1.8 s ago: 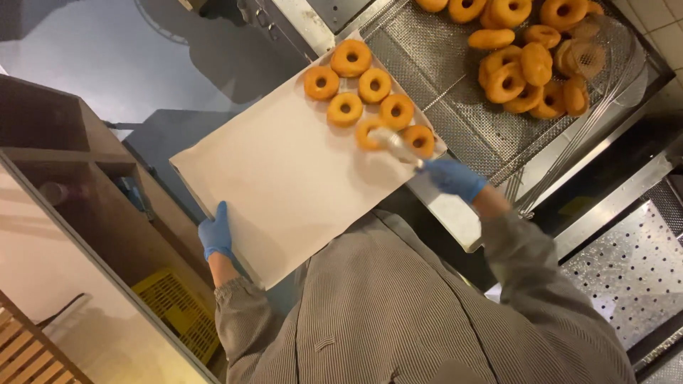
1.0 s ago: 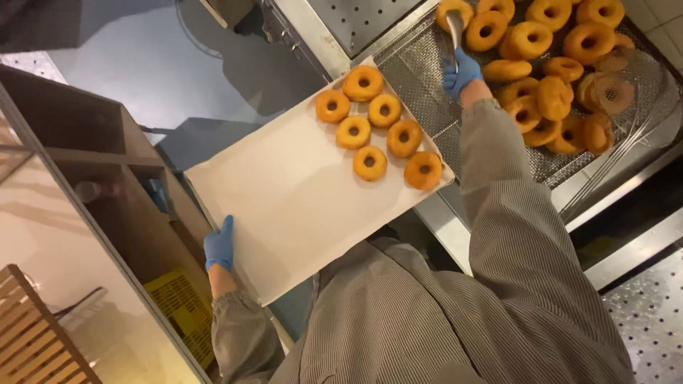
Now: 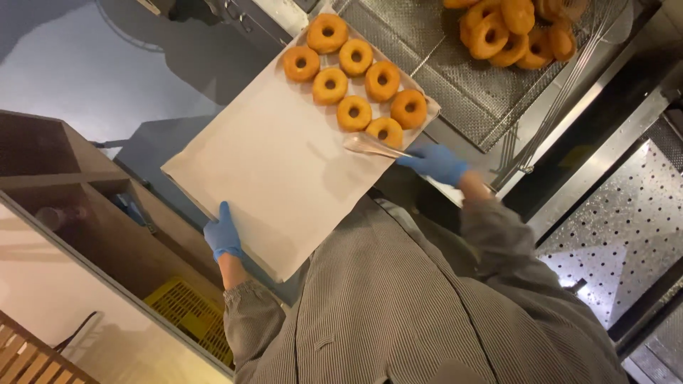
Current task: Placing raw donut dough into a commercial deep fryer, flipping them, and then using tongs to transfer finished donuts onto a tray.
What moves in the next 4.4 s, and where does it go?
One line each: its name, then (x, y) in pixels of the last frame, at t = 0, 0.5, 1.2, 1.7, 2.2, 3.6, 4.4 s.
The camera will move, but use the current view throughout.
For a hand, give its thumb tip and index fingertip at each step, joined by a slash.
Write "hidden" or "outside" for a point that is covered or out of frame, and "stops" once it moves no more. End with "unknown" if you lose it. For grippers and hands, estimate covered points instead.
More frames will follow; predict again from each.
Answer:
paper-lined tray: (298, 146) (299, 157) (306, 144) (295, 152) (301, 157) (284, 151) (292, 152)
metal tongs: (378, 148) (426, 4) (304, 106) outside outside outside outside
fried donut: (353, 113) (350, 120) (356, 103) (344, 111) (346, 113) (336, 110) (343, 110)
fried donut: (384, 134) (378, 142) (385, 120) (372, 129) (374, 131) (366, 129) (373, 130)
fried donut: outside outside (274, 77) (263, 86) (265, 86) (255, 84) (263, 87)
fried donut: hidden hidden outside outside outside (288, 102) (295, 105)
left hand: (224, 204)/(227, 216) (223, 213)/(226, 224) (231, 197)/(233, 214) (223, 209)/(228, 225) (221, 207)/(224, 219) (209, 205)/(215, 218) (217, 205)/(218, 218)
right hand: (410, 160)/(410, 157) (427, 20)/(418, 36) (325, 116)/(322, 130) outside outside outside (418, 14)/(420, 13)

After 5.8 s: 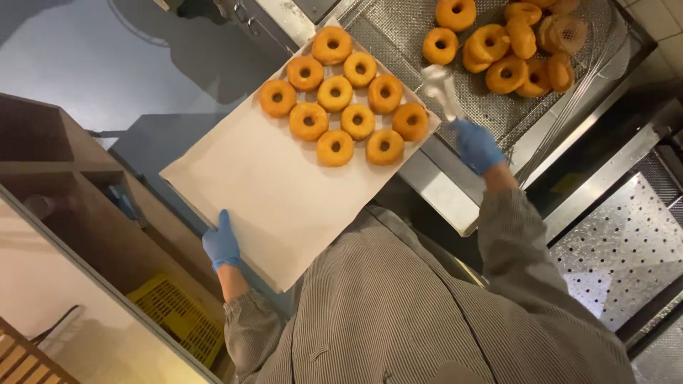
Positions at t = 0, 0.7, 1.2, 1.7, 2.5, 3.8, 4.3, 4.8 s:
paper-lined tray: (298, 158) (299, 152) (297, 138) (299, 154) (315, 148) (303, 163) (308, 150) (300, 159)
metal tongs: (445, 96) (388, 191) (398, 175) (502, 114) (290, 145) (478, 70) (304, 169) (461, 76)
fried donut: (357, 121) (357, 118) (354, 111) (357, 118) (367, 111) (357, 124) (360, 114) (356, 120)
fried donut: (384, 147) (385, 145) (382, 135) (384, 142) (396, 135) (385, 148) (388, 137) (384, 143)
fried donut: (276, 98) (276, 95) (273, 89) (278, 96) (289, 91) (277, 105) stops
fried donut: (335, 148) (334, 145) (331, 137) (333, 144) (348, 137) (335, 152) (341, 141) (336, 147)
fried donut: (440, 46) (357, 174) (358, 167) (364, 172) (372, 164) (362, 177) (359, 168) (358, 173)
fried donut: (506, 75) (506, 75) (506, 75) (506, 75) (264, 121) (248, 131) (247, 121) (245, 123)
fried donut: (489, 43) (489, 43) (489, 43) (489, 43) (489, 43) (480, 45) (279, 148) (277, 147)
left hand: (224, 210)/(227, 225) (221, 208)/(229, 222) (220, 203)/(225, 216) (223, 207)/(231, 228) (239, 203)/(243, 218) (229, 216)/(235, 228) (232, 209)/(236, 216) (226, 215)/(232, 230)
right hand: (452, 134)/(448, 129) (420, 207)/(410, 214) (421, 196)/(423, 190) (502, 131)/(493, 142) (312, 160)/(307, 173) (479, 87)/(464, 96) (331, 190)/(324, 196) (462, 85)/(450, 96)

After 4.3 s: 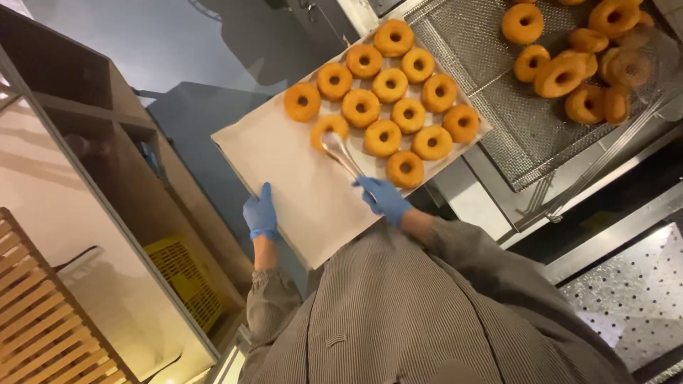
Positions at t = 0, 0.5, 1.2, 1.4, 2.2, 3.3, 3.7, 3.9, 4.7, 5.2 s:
paper-lined tray: (350, 141) (339, 148) (354, 131) (345, 129) (340, 145) (352, 127) (341, 139) (343, 143) (359, 131) (335, 140)
metal tongs: (345, 159) (518, 96) (372, 176) (384, 181) (573, 102) (349, 181) (580, 82) (580, 65) (313, 126) (491, 29)
fried donut: (409, 115) (402, 120) (413, 111) (403, 107) (402, 123) (411, 103) (402, 110) (403, 115) (420, 105) (395, 108)
fried donut: (432, 143) (426, 149) (435, 141) (426, 136) (423, 152) (435, 133) (424, 139) (425, 144) (441, 134) (418, 137)
fried donut: (334, 81) (329, 85) (339, 73) (327, 70) (332, 82) (337, 67) (327, 76) (327, 81) (344, 71) (320, 76)
fried donut: (361, 108) (355, 112) (364, 101) (353, 99) (355, 112) (363, 96) (353, 103) (353, 108) (371, 97) (346, 103)
fried donut: (382, 138) (375, 142) (384, 134) (375, 131) (373, 144) (383, 127) (375, 134) (375, 138) (393, 128) (369, 133)
fried donut: (404, 169) (397, 174) (406, 166) (397, 162) (393, 176) (405, 159) (396, 166) (396, 171) (414, 156) (392, 164)
fried donut: (302, 101) (298, 103) (307, 91) (295, 89) (304, 100) (307, 86) (300, 95) (302, 98) (312, 89) (293, 92)
fried donut: (330, 133) (322, 132) (329, 122) (319, 118) (324, 129) (329, 115) (323, 123) (324, 127) (338, 116) (316, 121)
fried donut: (531, 63) (531, 65) (344, 156) (336, 150) (351, 158) (351, 146) (356, 148) (358, 150) (359, 134) (346, 141)
fried donut: hidden hidden (584, 60) (584, 60) (595, 76) (378, 170) (377, 177) (380, 179) (376, 176) (368, 169)
fried donut: hidden hidden hidden hidden (623, 34) (623, 34) (623, 34) (606, 29) (280, 99) (265, 112)
left hand: (266, 184)/(266, 192) (258, 189)/(261, 205) (266, 174)/(268, 188) (257, 176)/(259, 194) (256, 182)/(260, 195) (266, 172)/(269, 184) (260, 182)/(263, 195) (262, 185)/(266, 197) (277, 177)/(276, 196) (255, 180)/(254, 193)
right hand: (368, 185)/(359, 189) (516, 105)/(502, 114) (407, 203)/(397, 199) (405, 195)/(407, 195) (567, 118)/(547, 127) (375, 199)/(381, 192) (574, 99)/(555, 109) (581, 76)/(564, 86) (340, 147)/(338, 161) (494, 35)/(481, 51)

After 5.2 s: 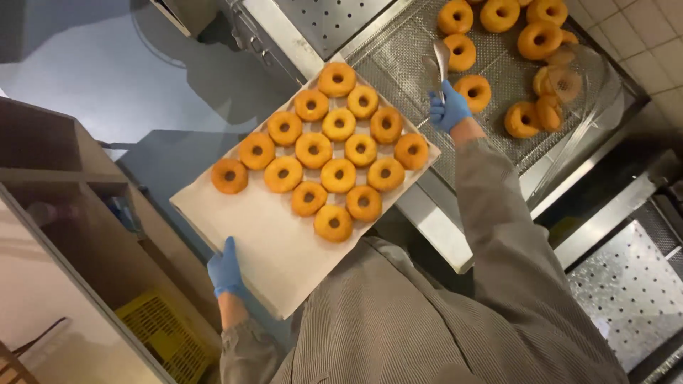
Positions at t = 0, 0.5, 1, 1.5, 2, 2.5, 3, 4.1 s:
paper-lined tray: (306, 186) (305, 187) (318, 166) (313, 169) (305, 186) (304, 186) (321, 157) (306, 163)
metal tongs: (439, 69) (445, 33) (295, 217) (335, 161) (532, 72) (532, 52) (338, 226) (542, 160)
fried donut: (360, 149) (358, 153) (369, 142) (365, 135) (359, 150) (355, 149) (369, 130) (359, 131)
fried donut: (385, 174) (383, 178) (394, 167) (391, 159) (384, 174) (382, 173) (396, 153) (385, 155)
fried donut: (284, 128) (282, 132) (294, 118) (289, 115) (283, 129) (280, 130) (291, 111) (281, 111)
fried donut: (313, 149) (311, 154) (324, 139) (319, 135) (312, 151) (308, 151) (322, 131) (310, 133)
fried donut: (338, 175) (335, 179) (349, 165) (345, 160) (336, 177) (333, 176) (349, 155) (336, 158)
fried donut: (364, 203) (361, 207) (373, 193) (367, 198) (361, 203) (359, 203) (375, 183) (362, 186)
fried donut: (256, 150) (255, 156) (268, 138) (263, 138) (256, 151) (252, 154) (266, 134) (254, 136)
fried donut: (283, 174) (280, 179) (295, 161) (289, 160) (281, 176) (279, 176) (293, 156) (280, 158)
fried donut: (308, 198) (305, 204) (320, 186) (316, 182) (306, 199) (304, 199) (320, 179) (306, 181)
fried donut: (333, 223) (335, 228) (327, 222) (332, 213) (340, 221) (337, 221) (333, 208) (343, 205)
fried donut: (229, 175) (231, 182) (230, 171) (230, 166) (233, 175) (230, 177) (232, 163) (233, 159)
fried donut: (455, 17) (466, 20) (235, 225) (255, 195) (259, 203) (256, 204) (256, 190) (259, 187)
fried donut: (539, 39) (539, 39) (539, 39) (539, 39) (548, 40) (540, 25) (288, 227) (290, 212)
left hand: (229, 237)/(230, 249) (231, 245)/(235, 258) (232, 225)/(242, 236) (232, 226)/(241, 235) (227, 240)/(233, 247) (226, 242)/(235, 248) (239, 222)/(246, 235) (229, 225)/(237, 230)
right hand: (442, 75)/(432, 90) (441, 49)/(430, 60) (333, 242)/(325, 240) (368, 184)/(365, 179) (529, 82)/(518, 94) (526, 73)/(512, 85) (379, 246)/(365, 238) (538, 165)/(517, 171)

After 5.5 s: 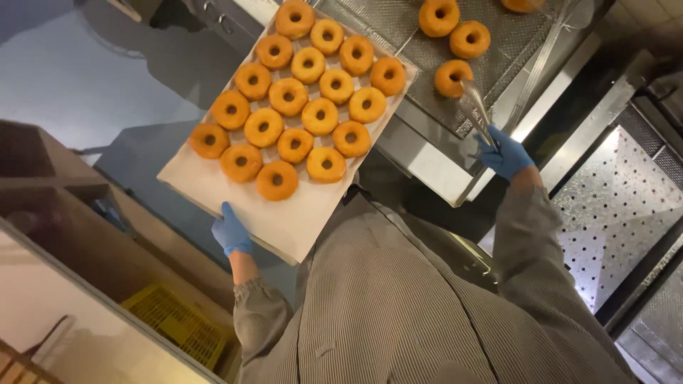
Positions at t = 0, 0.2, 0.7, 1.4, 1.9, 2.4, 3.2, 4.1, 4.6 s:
paper-lined tray: (288, 128) (293, 125) (288, 123) (297, 116) (299, 139) (302, 135) (300, 130) stops
metal tongs: (477, 112) (469, 95) (357, 201) (373, 160) (499, 70) (319, 128) (257, 176) (250, 179) (256, 174)
fried donut: (336, 85) (338, 81) (333, 79) (348, 74) (346, 92) (343, 94) (340, 87) stops
fried donut: (366, 105) (369, 100) (364, 98) (379, 95) (377, 112) (373, 113) (371, 105) stops
fried donut: (252, 80) (254, 75) (250, 78) (263, 63) (263, 86) (263, 86) (259, 83) stops
fried donut: (287, 96) (289, 91) (285, 90) (298, 82) (298, 103) (297, 100) (294, 96) stops
fried donut: (319, 115) (322, 112) (318, 109) (330, 105) (330, 123) (329, 120) (328, 115) stops
fried donut: (231, 110) (231, 104) (226, 102) (239, 92) (240, 116) (242, 113) (239, 110) stops
fried donut: (263, 127) (265, 122) (261, 120) (272, 113) (273, 134) (274, 131) (273, 125) stops
fried donut: (295, 145) (297, 140) (294, 137) (303, 133) (304, 151) (306, 146) (302, 137) stops
fried donut: (326, 164) (328, 160) (326, 157) (333, 153) (335, 172) (338, 166) hidden (339, 154) (342, 154)
fried donut: (209, 140) (209, 135) (206, 133) (215, 124) (219, 147) (222, 141) (220, 138) stops
fried donut: (241, 162) (242, 158) (239, 156) (247, 148) (250, 170) (255, 162) (253, 157) stops
fried donut: (276, 180) (275, 178) (261, 180) (284, 169) (292, 185) (268, 196) (267, 196) (264, 203) (264, 193)
fried donut: (454, 78) (450, 63) (315, 201) (318, 190) (321, 207) (327, 198) stops
fried donut: (470, 39) (470, 39) (470, 39) (470, 39) (496, 37) (286, 107) (202, 168) stops
left hand: (224, 203)/(235, 211) (223, 201)/(235, 215) (223, 198)/(233, 215) (230, 192)/(240, 207) (237, 212)/(244, 223) (241, 211)/(240, 207) (245, 209)/(241, 201) stops
right hand: (490, 124)/(477, 135) (482, 115)/(480, 129) (395, 203)/(395, 216) (415, 171)/(412, 166) (503, 85)/(489, 96) (368, 154)/(355, 147) (277, 180)/(286, 171) (273, 187)/(284, 181) (278, 184)/(285, 175)

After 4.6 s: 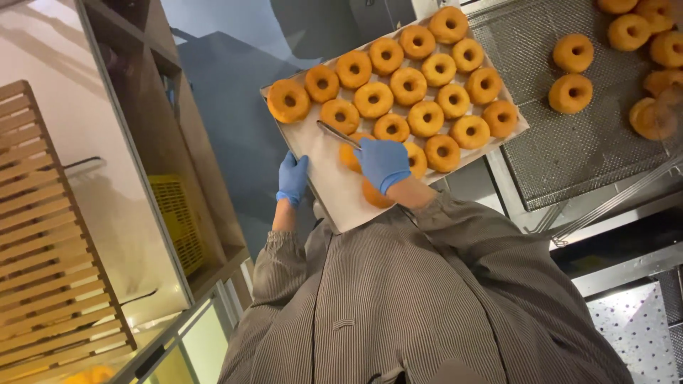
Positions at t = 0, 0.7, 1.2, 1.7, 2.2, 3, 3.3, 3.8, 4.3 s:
paper-lined tray: (392, 117) (393, 114) (389, 115) (381, 123) (379, 128) (413, 106) (406, 106) (407, 105) (397, 124)
metal tongs: (339, 134) (319, 127) (594, 137) (558, 70) (629, 71) (457, 128) (354, 157) (535, 50) outside
fried donut: (452, 100) (453, 95) (457, 99) (448, 105) (445, 106) (474, 91) (464, 87) (478, 85) (458, 99)
fried donut: (470, 132) (471, 126) (474, 130) (463, 137) (461, 140) (491, 125) (482, 119) (495, 117) (476, 131)
fried donut: (385, 55) (382, 52) (387, 52) (381, 58) (379, 61) (399, 47) (394, 44) (408, 40) (387, 58)
fried donut: (408, 85) (406, 81) (409, 84) (401, 89) (400, 93) (425, 75) (418, 73) (431, 72) (410, 89)
fried donut: (426, 118) (425, 114) (425, 117) (417, 124) (414, 127) (430, 113) (437, 107) (448, 106) (428, 122)
fried donut: (442, 153) (441, 148) (440, 154) (431, 159) (429, 161) (456, 152) (454, 142) (464, 141) (447, 155)
fried donut: (353, 69) (350, 66) (352, 67) (348, 73) (346, 75) (364, 64) (362, 60) (374, 56) (355, 75)
fried donut: (372, 99) (371, 96) (372, 99) (365, 104) (363, 107) (385, 95) (385, 90) (394, 88) (375, 106)
fried donut: (391, 129) (389, 125) (388, 131) (379, 137) (378, 139) (404, 128) (402, 120) (412, 120) (393, 137)
fried donut: (414, 160) (407, 157) (405, 163) (395, 169) (393, 172) (422, 160) (420, 153) (429, 152) (412, 169)
fried donut: (321, 83) (318, 82) (318, 83) (315, 89) (313, 92) (330, 81) (330, 76) (340, 73) (325, 92)
fried donut: (339, 117) (337, 114) (336, 119) (330, 123) (329, 126) (350, 116) (352, 110) (359, 109) (343, 127)
fried donut: (351, 154) (353, 154) (354, 154) (347, 159) (346, 162) (370, 152) (373, 144) (378, 144) (363, 161)
fried donut: (377, 192) (375, 192) (375, 190) (367, 194) (366, 198) (393, 186) (390, 180) (401, 178) (387, 195)
fried donut: (288, 100) (288, 105) (287, 108) (285, 113) (285, 114) (301, 107) (302, 102) (309, 95) (302, 112)
fried donut: hidden hidden hidden (652, 26) (652, 26) (429, 94) (323, 134) (333, 134) (326, 151)
left hand: (304, 156)/(304, 151) (303, 158)/(300, 163) (302, 162)/(299, 154) (298, 165)/(293, 152) (298, 167)/(292, 153) (319, 176)/(308, 146) (325, 174)/(309, 136) (324, 168)/(319, 138) (316, 183)/(310, 157)
right hand: (353, 154)/(362, 150) (343, 143)/(346, 126) (590, 155)/(566, 161) (560, 78)/(542, 86) (630, 74)/(620, 87) (492, 165)/(482, 158) (383, 180)/(374, 185) (542, 83)/(533, 90) outside/(606, 8)

